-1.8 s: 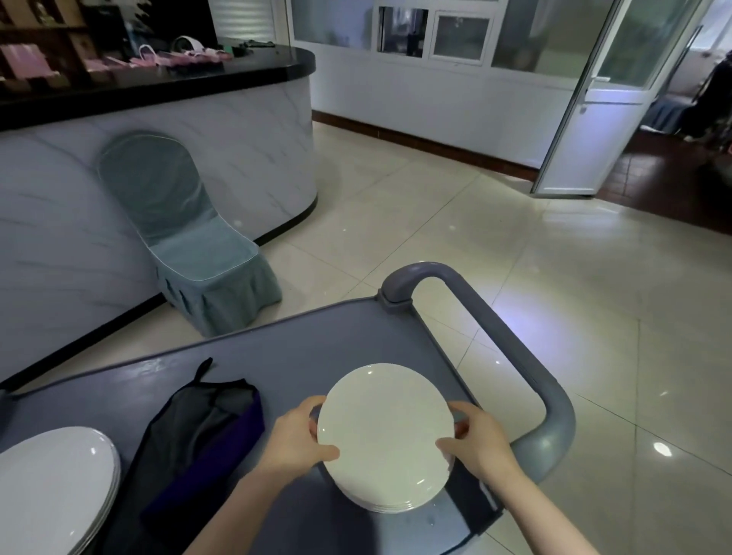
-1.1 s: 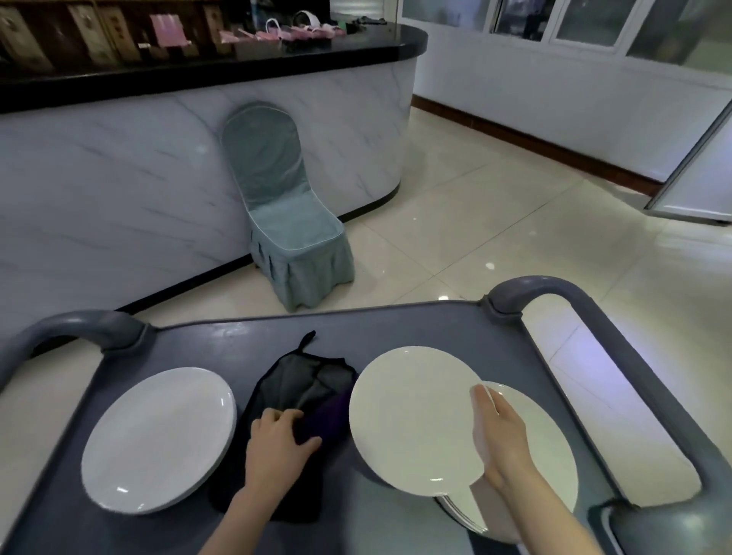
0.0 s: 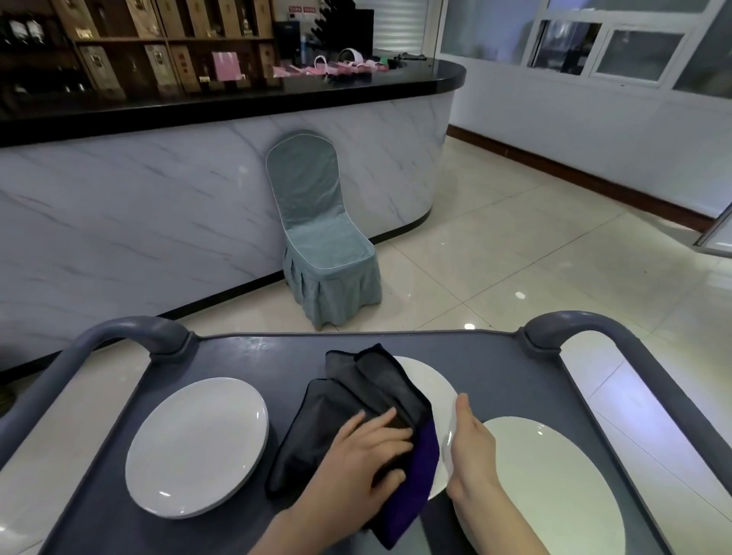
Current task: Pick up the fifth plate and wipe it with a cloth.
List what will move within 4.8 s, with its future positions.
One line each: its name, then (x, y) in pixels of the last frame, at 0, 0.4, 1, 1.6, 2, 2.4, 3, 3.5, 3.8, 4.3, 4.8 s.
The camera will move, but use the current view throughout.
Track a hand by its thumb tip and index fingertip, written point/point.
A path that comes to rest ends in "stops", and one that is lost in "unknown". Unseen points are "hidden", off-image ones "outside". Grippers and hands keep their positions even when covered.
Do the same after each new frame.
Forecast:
white round plate: (398, 427) (389, 424) (401, 411) (400, 404) (399, 406) (381, 420) (380, 412) (396, 396) (380, 418) (374, 421) (402, 399)
black and purple cloth: (360, 435) (351, 436) (345, 438) (347, 440) (334, 431) (342, 423) (345, 416) (341, 433) (318, 420) (339, 420) (341, 448)
left hand: (402, 469)/(420, 447) (401, 454)/(428, 436) (406, 457)/(437, 428) (407, 465)/(426, 415) (381, 404)/(385, 359) (411, 425)/(426, 377) (414, 417)/(426, 369) (398, 456)/(410, 410) (371, 373)/(376, 330) (408, 423)/(423, 376) (409, 481)/(422, 432)
right hand: (456, 395)/(436, 427) (446, 391)/(425, 418) (464, 382)/(438, 402) (463, 371)/(438, 396) (460, 365)/(459, 405) (440, 380)/(415, 406) (442, 368)/(414, 386) (461, 360)/(451, 397) (441, 370)/(435, 400) (433, 378)/(409, 395) (467, 363)/(446, 387)

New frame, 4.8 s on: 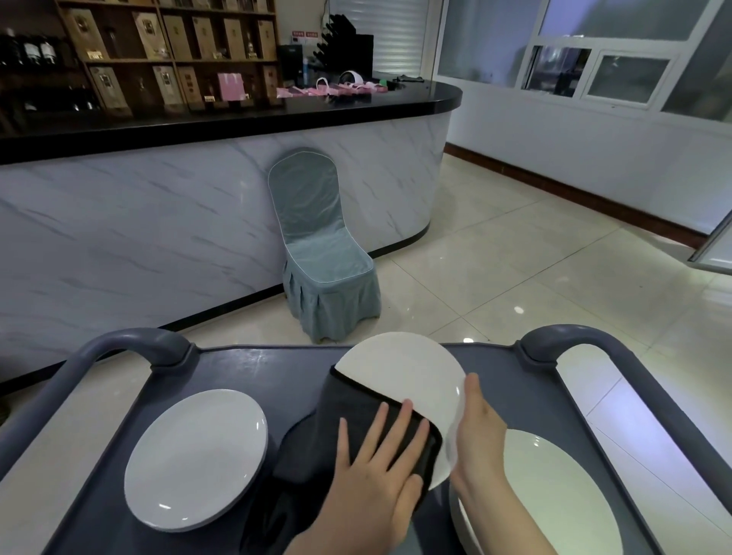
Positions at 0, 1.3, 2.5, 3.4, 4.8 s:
white round plate: (400, 410) (399, 436) (387, 392) (386, 435) (375, 396)
black and purple cloth: (341, 458) (312, 458) (325, 460) (308, 463) (318, 461)
left hand: (408, 492)/(420, 443) (341, 379)/(336, 399) (323, 377)/(335, 386) (326, 382)/(326, 405) (310, 380)/(321, 396)
right hand: (464, 374)/(444, 399) (439, 379)/(424, 383) (450, 367)/(431, 384) (429, 379)/(430, 411) (429, 374)/(420, 391)

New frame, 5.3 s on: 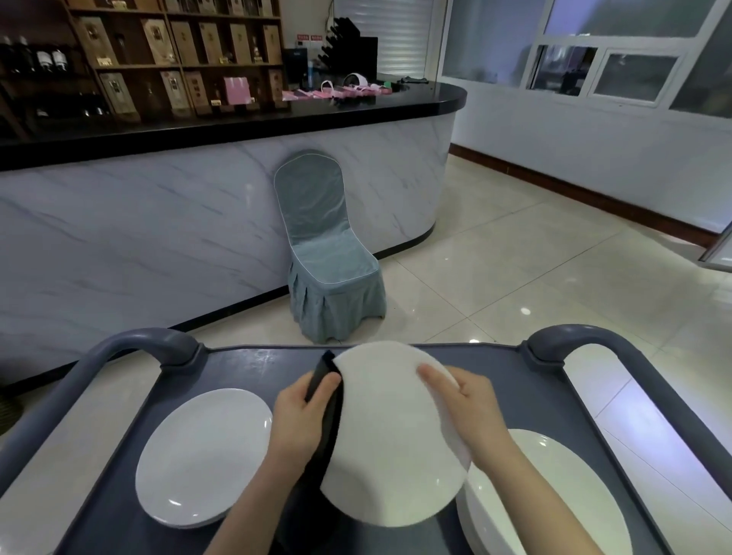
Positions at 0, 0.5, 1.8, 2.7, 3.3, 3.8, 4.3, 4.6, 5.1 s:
white round plate: (393, 433) (392, 462) (383, 413) (385, 423) (374, 389) (388, 422) (355, 389) (372, 399) (381, 408)
black and purple cloth: (311, 460) (311, 469) (310, 469) (307, 466) (331, 466) (303, 467) (309, 465) (300, 463) (313, 432)
left hand: (332, 375)/(336, 394) (361, 393)/(354, 401) (319, 371)/(326, 388) (327, 372)/(331, 388) (311, 380)/(320, 386) (327, 370)/(335, 382) (296, 379)/(303, 385) (306, 369)/(322, 380) (364, 358)/(351, 320)
right hand: (420, 364)/(432, 399) (395, 384)/(432, 411) (424, 349)/(419, 363) (414, 352)/(414, 351) (424, 359)/(410, 372) (408, 349)/(408, 373) (386, 435)/(403, 369) (383, 450)/(364, 427) (392, 372)/(377, 397)

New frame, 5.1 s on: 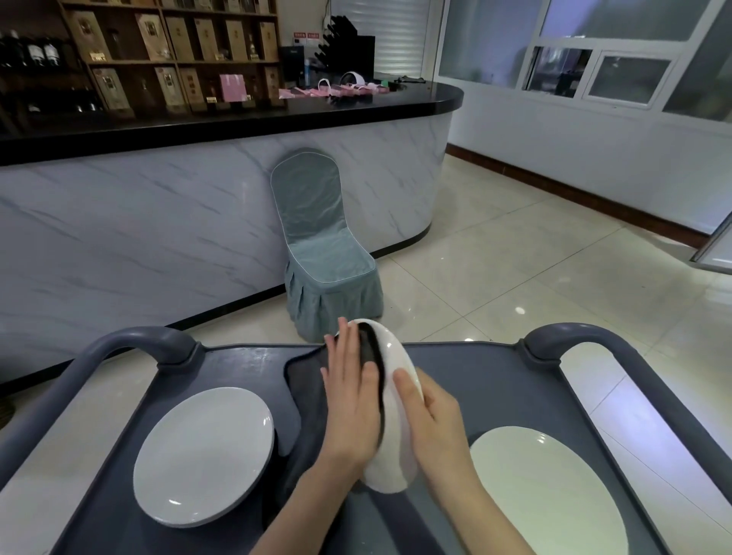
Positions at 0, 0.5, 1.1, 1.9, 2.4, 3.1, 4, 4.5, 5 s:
white round plate: (383, 405) (396, 427) (403, 425) (403, 379) (415, 366) (403, 417) (414, 398) (415, 418) (426, 424)
black and purple cloth: (315, 429) (330, 450) (324, 475) (316, 453) (320, 458) (372, 449) (347, 469) (352, 469) (357, 471)
left hand: (365, 356)/(353, 318) (381, 360)/(370, 323) (356, 362)/(355, 328) (375, 411)/(363, 362) (379, 410)/(370, 360) (381, 335)/(373, 301) (376, 373)/(366, 333) (383, 371)/(375, 332) (398, 372)/(394, 334)
right hand: (393, 369)/(379, 394) (413, 370)/(397, 403) (438, 370)/(423, 393) (456, 340)/(433, 350) (470, 332)/(447, 345) (416, 378)/(395, 409) (465, 351)/(459, 387) (464, 369)/(463, 406) (473, 376)/(466, 409)

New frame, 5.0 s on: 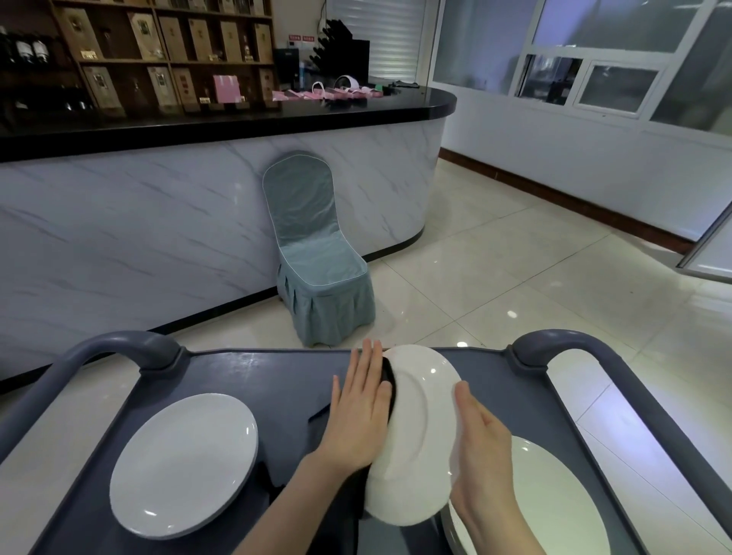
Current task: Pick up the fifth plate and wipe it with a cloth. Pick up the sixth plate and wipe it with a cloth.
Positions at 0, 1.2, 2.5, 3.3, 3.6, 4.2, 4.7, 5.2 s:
white round plate: (409, 434) (263, 431) (191, 458) (182, 459) stops
white round plate: (528, 505) (528, 505) (528, 505) (528, 505) (509, 521) (505, 520) (465, 477) (441, 485)
black and purple cloth: (341, 481) (329, 488) (329, 488) (329, 488) (329, 488) (329, 488) (328, 485) (322, 489)
left hand: (383, 380)/(379, 341) (197, 444)/(204, 418) (117, 486)/(117, 458) (435, 480)/(428, 459) (457, 505)/(453, 461) (442, 513)/(452, 473) (389, 455)/(400, 436) (327, 428)/(327, 432)
right hand: (457, 385)/(449, 419) (325, 421)/(323, 402) (251, 444)/(237, 421) (525, 485)/(523, 457) (581, 519)/(575, 482) (566, 520)/(569, 486) (528, 455)/(513, 450) (489, 448)/(474, 457)

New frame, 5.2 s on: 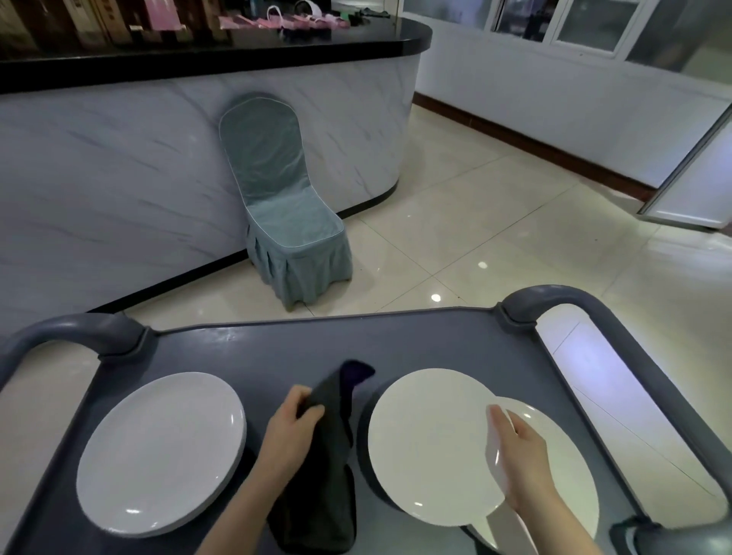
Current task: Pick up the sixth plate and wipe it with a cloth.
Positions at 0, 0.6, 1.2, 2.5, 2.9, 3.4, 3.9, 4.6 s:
white round plate: (438, 446) (394, 425) (397, 399) (380, 402) (412, 381) (408, 382) (409, 391) (425, 405)
black and purple cloth: (319, 463) (353, 432) (359, 444) (357, 435) (345, 432) (349, 432) (348, 434) (364, 446)
left hand: (321, 406)/(321, 410) (393, 461)/(425, 424) (427, 496)/(446, 447) (429, 451)/(434, 396) (393, 438)/(388, 380) (377, 416)/(375, 362) (375, 393)/(370, 342) (383, 346)/(376, 339)
right hand: (489, 411)/(474, 421) (443, 382)/(426, 397) (453, 364)/(437, 379) (455, 363)/(426, 384) (488, 338)/(472, 367) (481, 339)/(479, 377) (481, 345)/(469, 374) (458, 351)/(450, 360)

